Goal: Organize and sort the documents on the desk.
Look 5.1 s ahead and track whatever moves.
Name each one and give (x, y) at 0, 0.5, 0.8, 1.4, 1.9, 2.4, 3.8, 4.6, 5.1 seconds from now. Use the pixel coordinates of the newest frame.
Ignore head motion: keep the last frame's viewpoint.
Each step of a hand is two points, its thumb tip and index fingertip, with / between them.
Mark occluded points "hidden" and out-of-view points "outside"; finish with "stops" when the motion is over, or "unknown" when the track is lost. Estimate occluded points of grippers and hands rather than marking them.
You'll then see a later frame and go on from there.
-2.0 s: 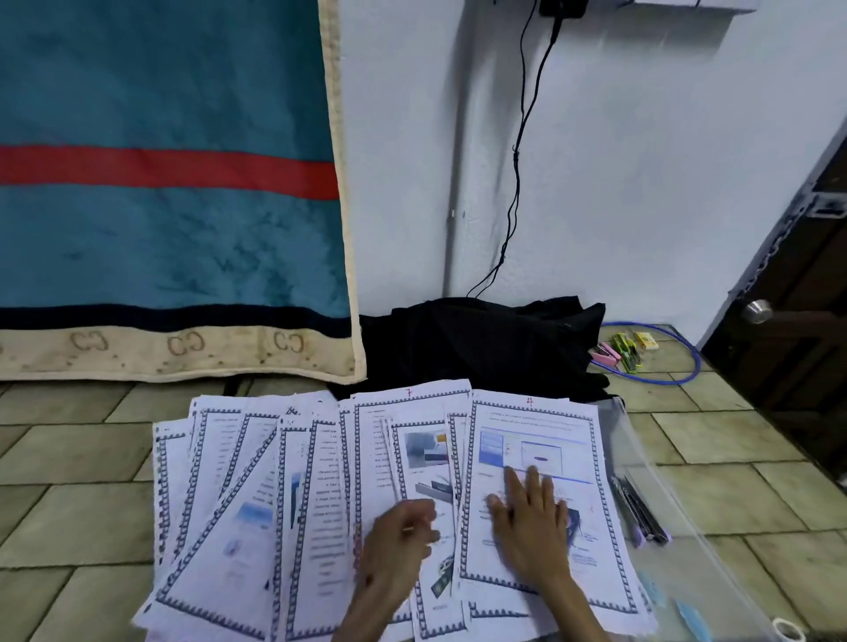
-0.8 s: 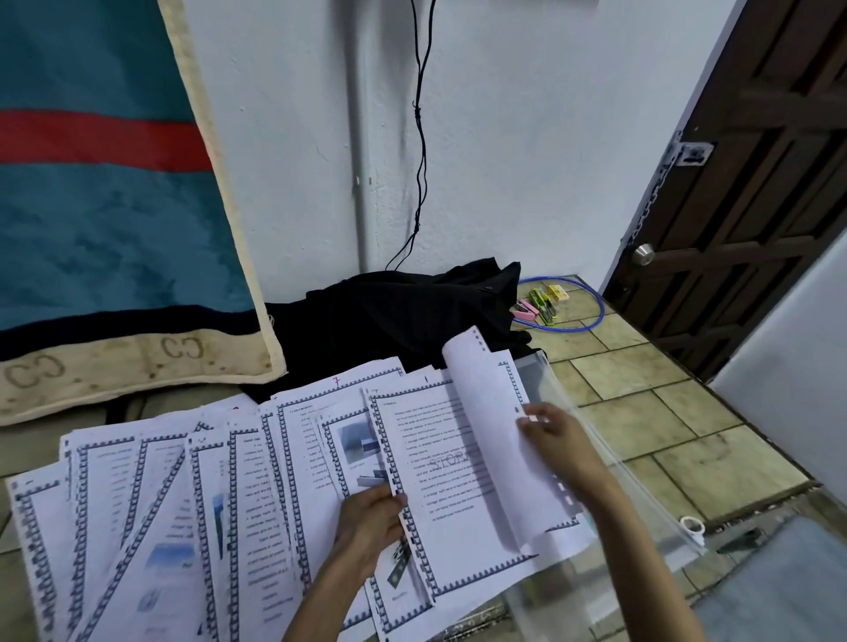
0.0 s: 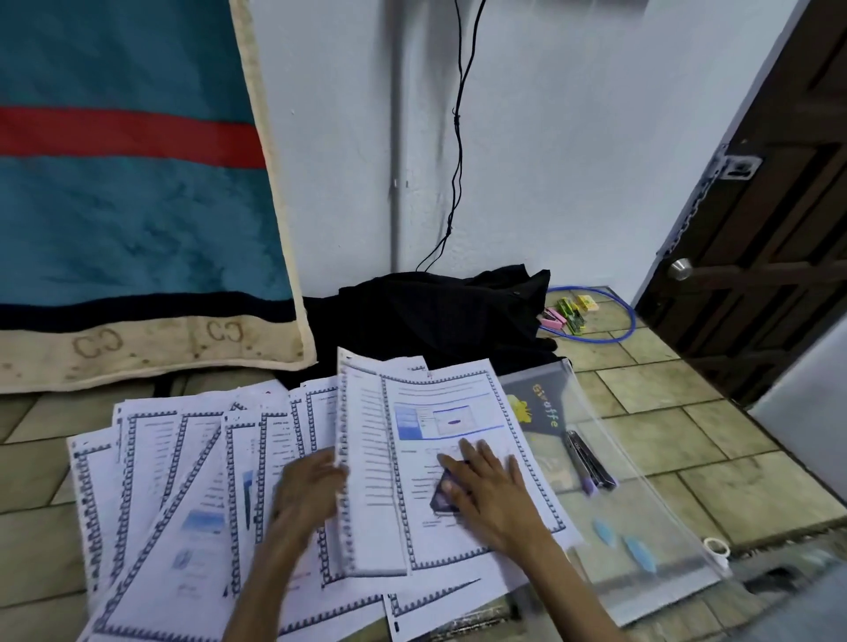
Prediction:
text sheet numbered 1: (377, 463) (303, 401) (466, 393) (568, 463) (591, 465) (605, 454) (593, 449) stops
sheet numbered 4 with hard disk picture: (463, 466) (447, 480) (479, 563) (443, 482) (434, 481) (439, 482) (475, 457) (460, 457) (457, 453)
sheet with blue-headed table: hidden hidden hidden hidden hidden hidden (406, 484) (419, 474) (419, 469)
text sheet numbered 7: (331, 446) (331, 446) (331, 446) (331, 446) (331, 446) (331, 446) (331, 446) (359, 475) (349, 466)
left hand: (346, 476)/(348, 453) (226, 395)/(232, 353) (394, 412)/(398, 384) (378, 501)/(350, 482) (368, 496)/(362, 488) (375, 501)/(360, 489) (369, 478)/(372, 471) (326, 482)/(303, 470) (297, 489)/(295, 484)
right hand: (456, 485)/(439, 448) (417, 462)/(413, 465) (515, 403)/(519, 381) (627, 456)/(617, 419) (510, 464)/(509, 429) (525, 435)/(523, 434) (453, 446)/(466, 473) (415, 457)/(404, 462) (423, 452)/(416, 395)

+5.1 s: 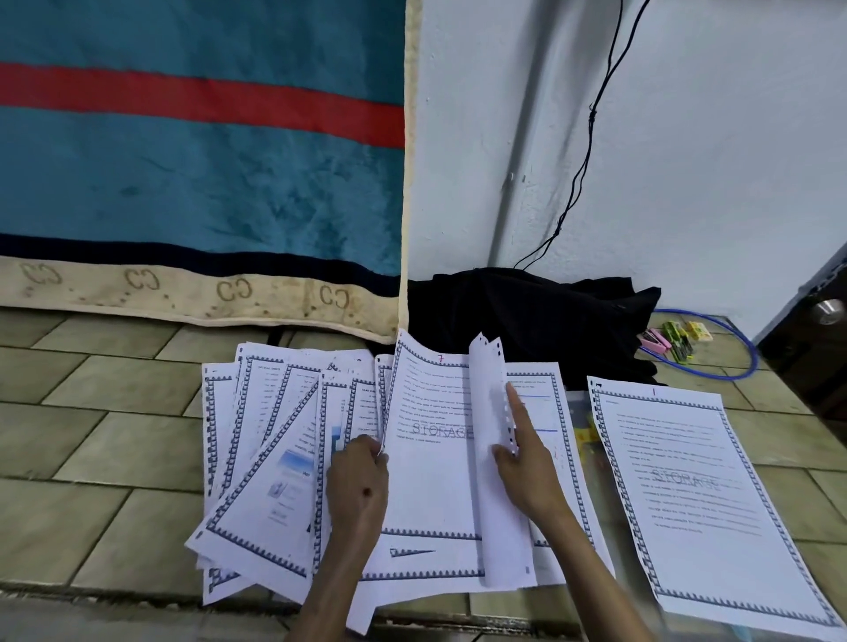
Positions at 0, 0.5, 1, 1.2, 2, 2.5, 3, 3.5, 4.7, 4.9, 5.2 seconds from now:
sheet numbered 2 with a table: hidden hidden hidden hidden hidden hidden hidden hidden (352, 459) (350, 466) (335, 454)
sheet numbered 4 with hard disk picture: (543, 457) (538, 459) (533, 461) (537, 459) (523, 462) (519, 460) (518, 460) (509, 457) (487, 447) (490, 447) (474, 446)
text sheet numbered 7: (430, 443) (491, 439) (491, 441) hidden hidden hidden hidden hidden hidden hidden hidden
mostly blank sheet numbered 10: hidden (434, 460) (454, 436) (491, 447) (463, 454) hidden hidden hidden hidden hidden hidden
sheet numbered 15 with blue photos: (332, 443) (332, 443) (332, 443) (332, 443) (332, 443) (377, 476) (447, 460) (457, 455) hidden hidden hidden
sheet with monitor picture: (281, 490) (281, 490) (281, 490) (281, 490) (281, 490) (281, 490) (333, 489) (359, 486) (436, 466) (434, 467) (414, 468)
left hand: (378, 453)/(377, 448) (414, 434)/(413, 428) (422, 407)/(454, 425) (429, 417)/(449, 424) (410, 407)/(454, 423) (351, 432)/(355, 436) (364, 419)/(358, 409) (311, 431)/(300, 435) (406, 424)/(410, 414) (328, 437)/(290, 417) (309, 421)/(289, 416)
right hand: (502, 447)/(504, 390) (490, 437)/(510, 376) (472, 416)/(462, 414) (484, 430)/(483, 412) (454, 427)/(450, 418) (457, 432)/(449, 411) (450, 432)/(448, 424) (466, 420)/(460, 411) (440, 416)/(433, 420) (438, 416)/(430, 423) (405, 410)/(414, 389)

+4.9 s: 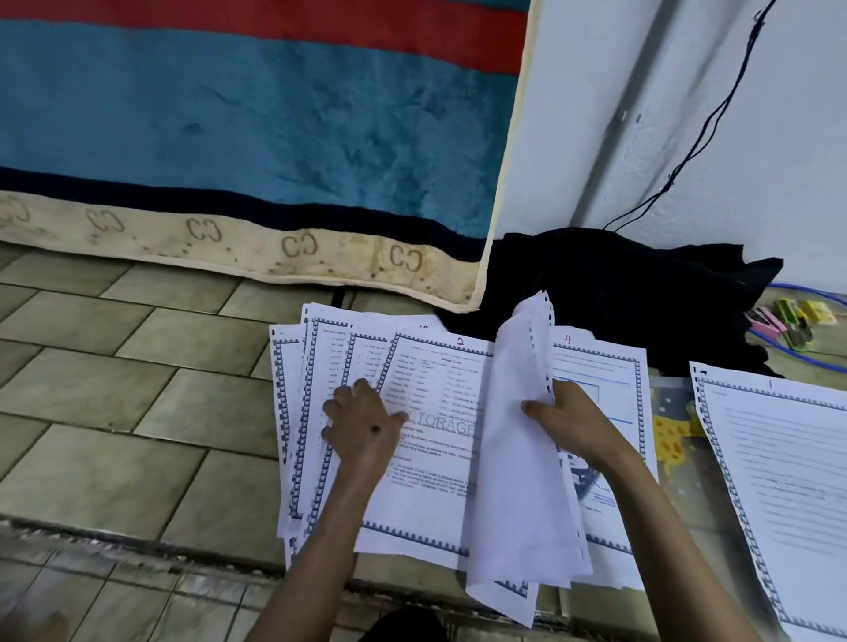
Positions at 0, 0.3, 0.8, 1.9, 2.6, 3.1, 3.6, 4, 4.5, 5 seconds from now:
text sheet numbered 1: (794, 496) (794, 496) (794, 496) (805, 506) (679, 475) (629, 458) (787, 528) (842, 549) (791, 510) (791, 510)
sheet numbered 2 with a table: (423, 443) (408, 430) (344, 413) (480, 369) (579, 475) (538, 454) (660, 500) (684, 496) stops
sheet numbered 4 with hard disk picture: (606, 450) (583, 445) (560, 442) (603, 474) (603, 474) (603, 474) (603, 474) (603, 474) (516, 450) (548, 464)
sheet with monitor picture: (523, 457) (497, 454) (385, 475) (385, 475) (385, 475) (385, 475) (385, 475) (385, 475) (385, 475) hidden
left hand: (401, 411)/(360, 387) (382, 394)/(358, 385) (296, 387)/(298, 383) (437, 334)/(438, 317) (576, 414)/(558, 423) (601, 427)/(588, 402) (562, 414)/(548, 385) (532, 401)/(515, 375) (478, 422)/(447, 379) (409, 408)/(394, 374)
right hand: (528, 402)/(519, 408) (489, 391)/(495, 366) (468, 424)/(492, 383) (684, 449)/(709, 426) (652, 442)/(674, 479) (723, 445)/(749, 435) outside (755, 439)/(782, 413) (517, 444)/(513, 444) (462, 461)/(467, 431)

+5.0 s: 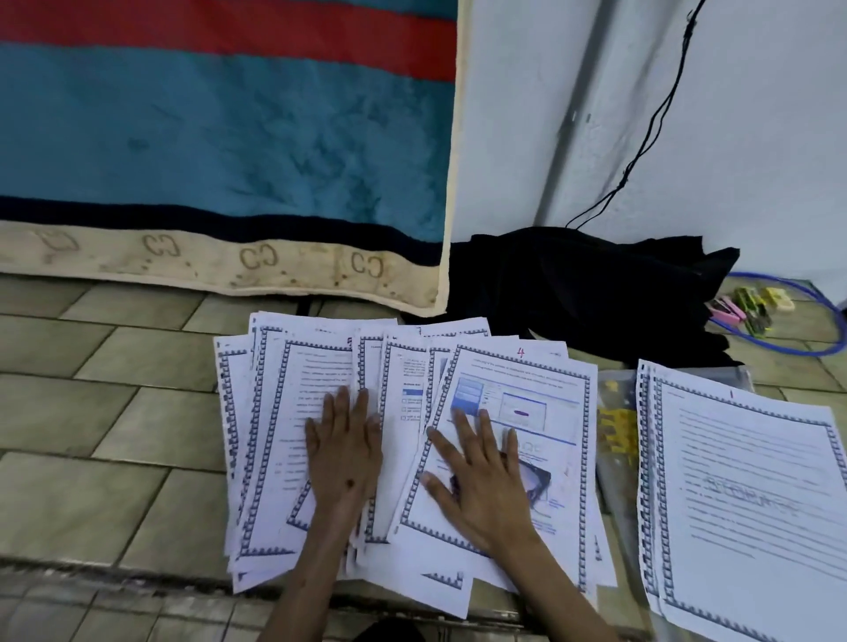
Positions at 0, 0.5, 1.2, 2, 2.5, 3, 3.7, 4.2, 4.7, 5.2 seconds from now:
sheet numbered 4 with hard disk picture: (510, 463) (529, 447) (568, 461) (549, 458) (528, 458) (535, 471) (510, 448) (529, 451) (535, 456) (570, 479)
sheet numbered 14 with device pictures: hidden (458, 385) (482, 435) (495, 440) (486, 403) (470, 386) (447, 363) hidden hidden hidden
sheet with blue-headed table: (408, 430) (408, 430) (408, 430) (424, 441) (426, 440) (469, 447) (409, 440) hidden hidden hidden
text sheet numbered 7: hidden hidden hidden hidden (366, 397) (389, 431) (382, 431) (439, 433) (447, 432) (501, 422)
mostly blank sheet numbered 10: hidden hidden hidden hidden hidden hidden hidden hidden (408, 442) (425, 434)
left hand: (372, 416)/(359, 382) (365, 422)/(345, 384) (385, 416)/(380, 390) (393, 414)/(377, 398) (387, 377)/(421, 402) (352, 421)/(335, 393) (367, 412)/(378, 407) (359, 421)/(359, 402) (392, 391)/(372, 388) (365, 390)/(368, 382)
right hand: (426, 466)/(434, 435) (453, 456)/(478, 405) (540, 397)/(537, 414) (498, 405)/(485, 380) (450, 381)/(459, 386) (463, 416)/(487, 350) (364, 399)/(388, 420) (439, 392)/(472, 411) (439, 383)/(475, 404) (519, 366)/(540, 347)

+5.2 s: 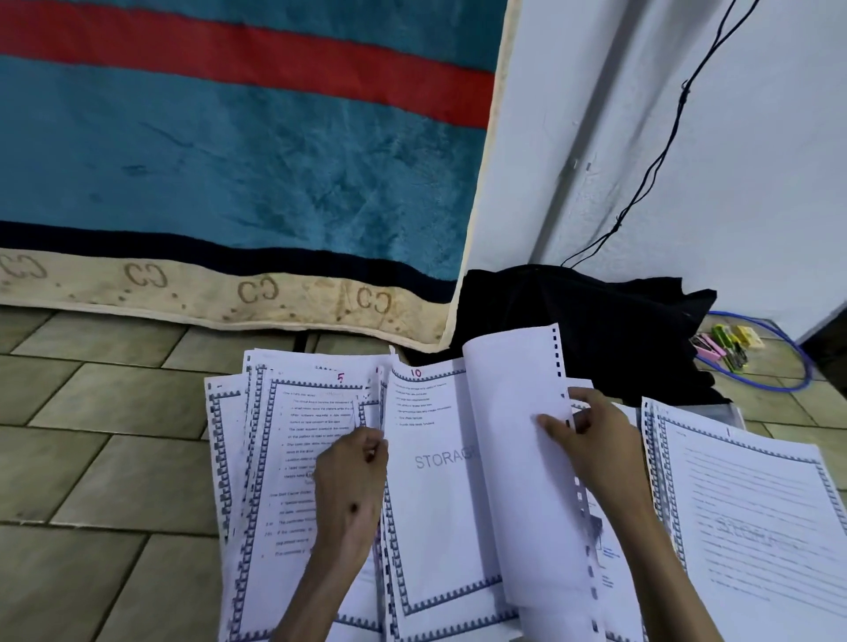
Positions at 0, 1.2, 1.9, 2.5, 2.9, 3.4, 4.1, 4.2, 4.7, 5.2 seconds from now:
text sheet numbered 1: (754, 536) (754, 536) (754, 536) (754, 536) (838, 587) (826, 567) (680, 527) (733, 542) (731, 552) (691, 540)
text sheet numbered 3: hidden (446, 514) (344, 514) (326, 390) (577, 454) (561, 522) (535, 543) (577, 555) (588, 558) (552, 553)
sheet numbered 4 with hard disk picture: (602, 529) (587, 505) (563, 506) (563, 506) (563, 506) (563, 506) (563, 506) (563, 506) (539, 499) (507, 499)
sheet with blue-headed table: hidden hidden (420, 506) (478, 481) stops
mostly blank sheet numbered 10: (443, 483) (490, 466) hidden hidden hidden hidden hidden hidden hidden hidden
left hand: (379, 436)/(380, 426) (391, 468)/(381, 461) (294, 446)/(308, 441) (255, 287)/(278, 285) (484, 357)/(503, 362) (496, 444)/(499, 438) (590, 461)/(589, 428) (638, 468)/(645, 442) (525, 467)/(461, 417) (471, 448)/(441, 418)
right hand: (542, 410)/(560, 389) (487, 426)/(483, 413) (428, 494)/(434, 441) (499, 459)/(490, 436) (692, 502)/(698, 495) (745, 475)/(727, 475) (710, 492)/(723, 493) (760, 522)/(735, 517) (775, 554)/(763, 547) (757, 552)/(702, 515)

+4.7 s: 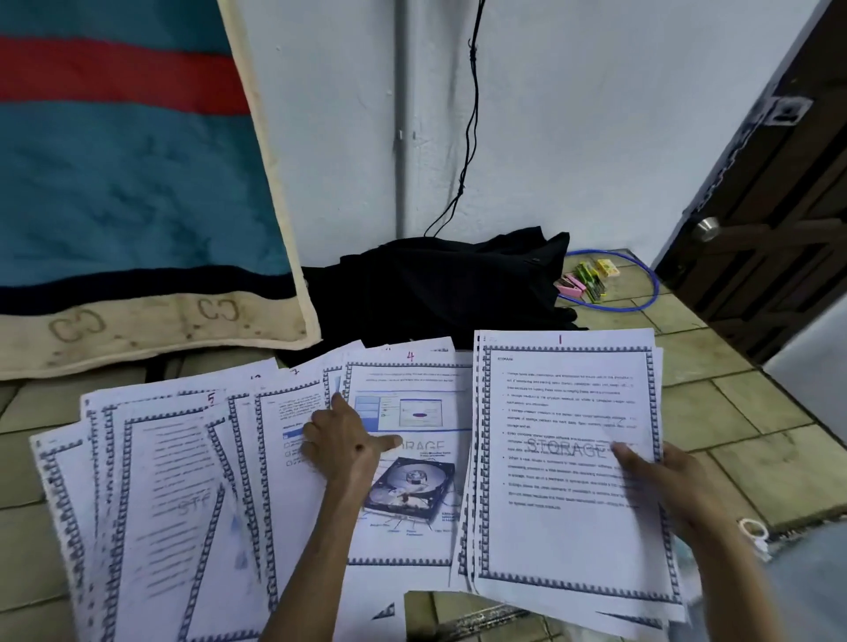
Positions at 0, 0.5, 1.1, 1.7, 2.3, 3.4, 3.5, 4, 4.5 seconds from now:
text sheet numbered 1: (572, 463) (527, 463) (491, 422) (582, 446) (564, 449) stops
text sheet numbered 3: (470, 503) (423, 509) hidden hidden hidden hidden hidden hidden hidden
sheet numbered 4 with hard disk picture: (410, 463) (382, 471) (373, 424) hidden hidden hidden hidden hidden hidden
sheet numbered 14 with device pictures: (375, 370) (375, 370) (386, 407) (399, 454) (351, 465) (377, 458) (378, 458) (376, 444) (370, 441)
sheet with blue-headed table: (294, 477) (294, 477) (294, 477) (294, 477) (294, 477) (294, 477) (294, 477) (203, 511) (220, 511)
text sheet numbered 7: hidden hidden hidden hidden hidden (142, 476) (140, 466) (165, 511) (177, 521)
text sheet numbered 5: (165, 510) (165, 510) (165, 510) (165, 510) (165, 510) (52, 608) (51, 606) (56, 591) (56, 591)
left hand: (401, 436)/(336, 405) (347, 432)/(315, 410) (367, 358)/(368, 348) (426, 433)/(404, 403) (304, 434)/(300, 407) (147, 494)/(104, 482) (149, 498)/(115, 485) (194, 435)/(230, 464) (132, 523)/(113, 514)
right hand: (611, 454)/(606, 451) (571, 459)/(554, 437) (525, 426)/(506, 420) (619, 441)/(625, 430) (356, 468)/(355, 448) (281, 472)/(341, 450) (271, 479)/(332, 440) (265, 455)/(298, 450) (257, 472)/(277, 446)

